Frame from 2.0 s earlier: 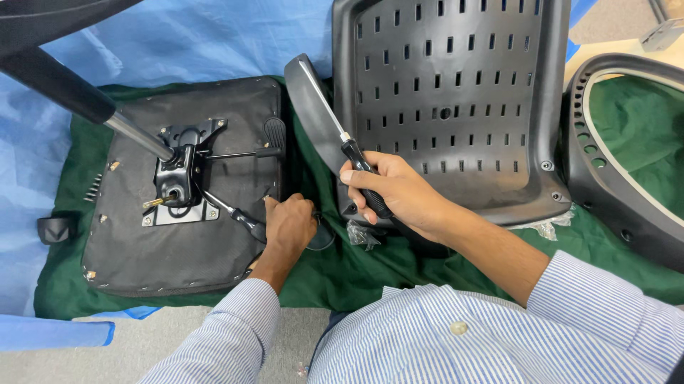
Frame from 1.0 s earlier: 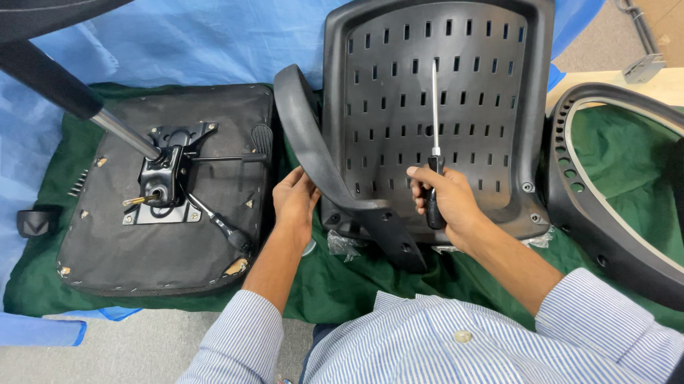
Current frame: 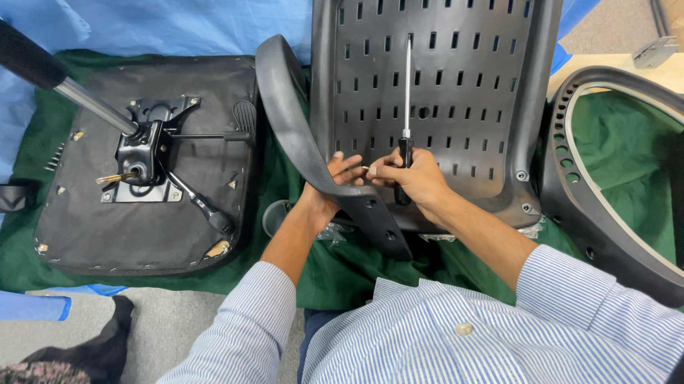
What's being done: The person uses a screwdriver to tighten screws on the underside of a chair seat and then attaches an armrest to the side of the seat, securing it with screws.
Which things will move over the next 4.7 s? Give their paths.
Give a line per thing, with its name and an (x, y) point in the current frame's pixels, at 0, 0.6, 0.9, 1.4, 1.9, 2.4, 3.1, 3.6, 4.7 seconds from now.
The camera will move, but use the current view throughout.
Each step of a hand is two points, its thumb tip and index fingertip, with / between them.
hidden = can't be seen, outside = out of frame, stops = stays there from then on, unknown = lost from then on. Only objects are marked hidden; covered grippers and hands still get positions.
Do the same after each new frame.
black-handled screwdriver: (406, 130) (494, 140) (550, 143) (543, 135) (543, 132) (570, 140) (589, 138) (597, 136) (599, 131)
black loop armrest: (302, 149) (297, 149) (293, 147) (285, 156) (267, 183) (270, 188) (287, 188) (306, 178) (303, 180)
black slotted chair backrest: (426, 101) (426, 101) (429, 93) (422, 100) (414, 115) (428, 115) (441, 107) (448, 99) (425, 127)
small brass screw: (366, 167) (455, 168) hidden hidden hidden hidden hidden hidden hidden
left hand: (338, 155)/(358, 161) (304, 167)/(318, 167) (306, 172)/(314, 171) (302, 178)/(311, 180) (291, 171)/(314, 164) (288, 171)/(307, 157) (295, 166)/(313, 164) (286, 160)/(317, 161) (278, 126)/(321, 133)
right hand: (379, 167)/(401, 166) (461, 162)/(466, 164) (513, 158)/(516, 157) (520, 150)/(535, 128) (530, 143)/(537, 141) (559, 147)/(567, 149) (578, 152)/(588, 156) (589, 149)/(599, 157) (596, 147)/(604, 155)

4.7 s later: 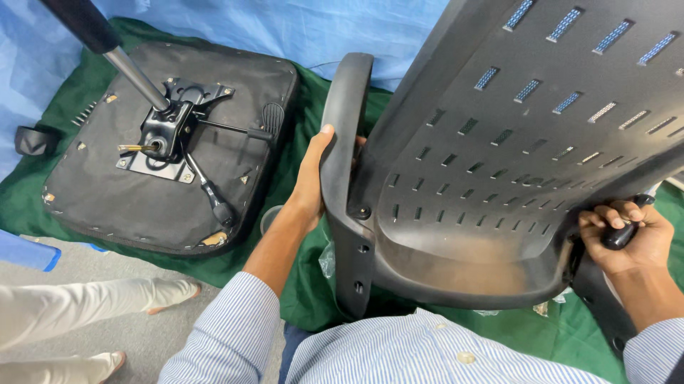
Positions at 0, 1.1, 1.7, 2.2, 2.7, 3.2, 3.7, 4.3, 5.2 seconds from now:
black-handled screwdriver: (641, 201) (635, 210) (610, 240) (609, 242) (616, 245) (659, 227) (660, 210) (671, 222) (669, 235)
black loop armrest: (338, 183) (332, 182) (358, 178) (354, 173) (349, 175) (349, 176) (349, 174) (348, 172) (351, 158)
black slotted chair backrest: (518, 151) (495, 173) (517, 176) (521, 184) (517, 184) (515, 186) (515, 183) (520, 184) (519, 178)
left hand: (328, 127)/(364, 142) (334, 190)/(348, 187) (364, 151)/(388, 156) (354, 159)/(381, 160) (346, 159)/(375, 159) (347, 161)/(372, 160) (346, 159)/(373, 161) (336, 153)/(364, 155) (341, 194)/(366, 190)
right hand: (636, 216)/(643, 226) (608, 213)/(614, 199) (585, 240)/(588, 230) (586, 237)/(580, 242) (590, 236)/(588, 239) (648, 213)/(650, 215) (634, 195)/(647, 223) (637, 208)/(650, 235) (642, 210)/(640, 226)

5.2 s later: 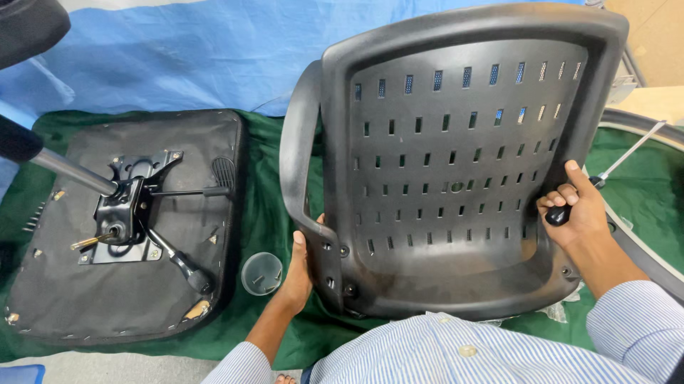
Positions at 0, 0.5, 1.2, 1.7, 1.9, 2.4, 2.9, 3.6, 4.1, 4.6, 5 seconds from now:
black-handled screwdriver: (602, 177) (616, 166) (611, 197) (608, 190) (597, 186) (572, 177) (575, 179) (571, 173) (568, 181) (573, 177) (572, 175)
black loop armrest: (296, 192) (303, 184) (333, 190) (347, 194) (350, 187) (359, 184) (352, 195) (352, 190) (346, 189) (354, 200) (359, 198)
black slotted chair backrest: (455, 165) (475, 147) (497, 142) (507, 131) (509, 132) (509, 129) (504, 125) (507, 121) (495, 125) (512, 128) (516, 129)
left hand: (294, 231)/(322, 217) (294, 201)/(319, 218) (331, 212)/(335, 159) (346, 206)/(350, 153) (355, 192)/(355, 140) (371, 158)/(370, 155) (370, 168)/(368, 168) (367, 157)/(364, 157) (359, 151)/(364, 162) (375, 158)/(370, 159) (378, 158)/(336, 137)
right hand: (573, 162)/(576, 176) (597, 144)/(596, 177) (600, 167)/(593, 201) (593, 175)/(587, 190) (579, 170)/(575, 180) (543, 173)/(549, 178) (551, 174)/(554, 181) (532, 181)/(541, 178) (515, 185)/(539, 187) (516, 173)/(546, 180) (513, 170)/(543, 178)

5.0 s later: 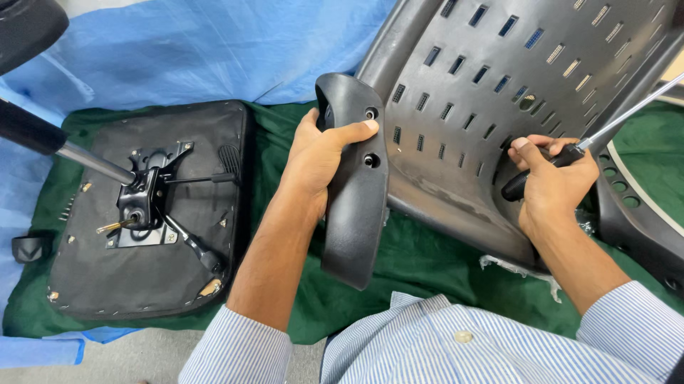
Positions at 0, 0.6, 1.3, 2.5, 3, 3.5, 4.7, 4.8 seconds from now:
black-handled screwdriver: (584, 145) (584, 124) (535, 122) (408, 89) (400, 85) (399, 77) (384, 99) (385, 100)
black loop armrest: (353, 173) (364, 152) (344, 163) (342, 165) (341, 166) (339, 171) (332, 173) (332, 174)
black slotted chair backrest: (524, 98) (526, 88) (522, 96) (519, 93) (517, 93) (514, 100) (506, 102) (503, 102)
left hand: (368, 130)/(331, 113) (380, 100)/(372, 110) (365, 126)/(364, 131) (365, 129)/(363, 129) (363, 131)/(363, 134) (361, 134)/(349, 133) (355, 136)/(353, 130) (356, 136)/(356, 131)
right hand: (521, 142)/(551, 149) (521, 126)/(548, 133) (477, 126)/(504, 137) (375, 120)/(395, 128) (370, 116)/(401, 125) (366, 118)/(391, 112) (361, 122)/(376, 134) (361, 123)/(372, 134)

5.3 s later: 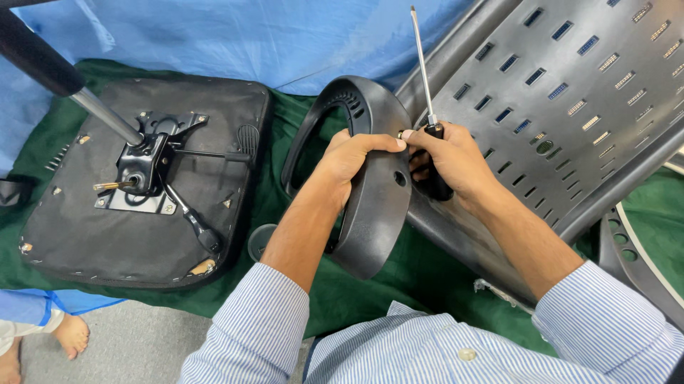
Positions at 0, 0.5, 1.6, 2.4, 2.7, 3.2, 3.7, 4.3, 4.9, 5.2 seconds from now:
black-handled screwdriver: (432, 117) (454, 140) (485, 164) (509, 161) (505, 163) (509, 153) (513, 155) (495, 162) stops
black loop armrest: (366, 176) (363, 177) (362, 172) (357, 175) (358, 178) (361, 178) (366, 183) (355, 184) (352, 184) (357, 181)
black slotted chair backrest: (546, 139) (538, 140) (539, 138) (539, 138) (541, 140) (533, 140) (537, 141) (530, 143) (527, 145) (534, 142)
small brass screw: (401, 135) (399, 136) (398, 132) (394, 135) (394, 140) (389, 132) (392, 135) (386, 138) (383, 139) (389, 134)
left hand: (398, 142)/(376, 138) (398, 143)/(394, 142) (396, 139)/(372, 122) (390, 145)/(345, 87) (394, 147)/(336, 100) (388, 141)/(334, 100) (391, 146)/(341, 109) (386, 146)/(340, 107) (382, 149)/(336, 110) (388, 143)/(342, 105)
right hand: (407, 132)/(408, 143) (445, 157)/(439, 160) (514, 191)/(513, 167) (549, 178)/(535, 172) (544, 186)/(535, 180) (546, 181)/(546, 169) (552, 179)/(547, 171) (536, 179)/(531, 172) stops

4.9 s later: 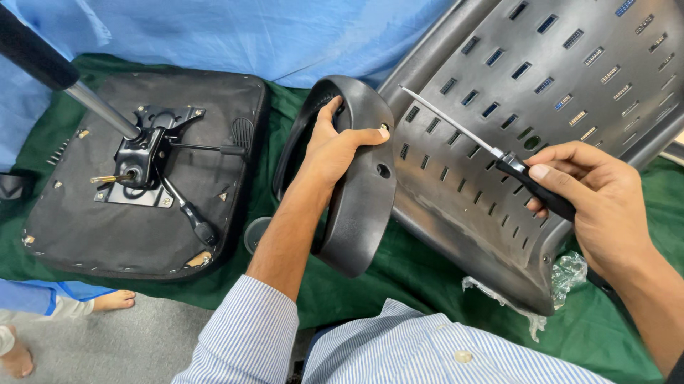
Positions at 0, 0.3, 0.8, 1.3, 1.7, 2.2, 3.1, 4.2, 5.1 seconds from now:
black-handled screwdriver: (497, 153) (495, 151) (493, 158) (486, 156) (372, 117) (301, 151) (204, 212) (537, 172) (505, 175)
black loop armrest: (352, 173) (357, 170) (355, 172) (354, 173) (353, 179) (346, 187) (346, 165) (356, 179) (356, 184)
left hand: (382, 138)/(336, 97) (388, 131)/(342, 92) (387, 135)/(341, 92) (387, 134)/(344, 93) (382, 145)/(345, 99) (378, 130)/(342, 84) (385, 142)/(362, 94) (386, 142)/(344, 102) (388, 145)/(342, 102)
right hand: (537, 169)/(530, 164) (537, 168)/(530, 163) (533, 177)/(527, 170) (515, 202)/(517, 172) (442, 166)/(419, 133) (381, 177)/(355, 146) (293, 223)/(260, 198) (596, 212)/(593, 185) (556, 214)/(551, 184)

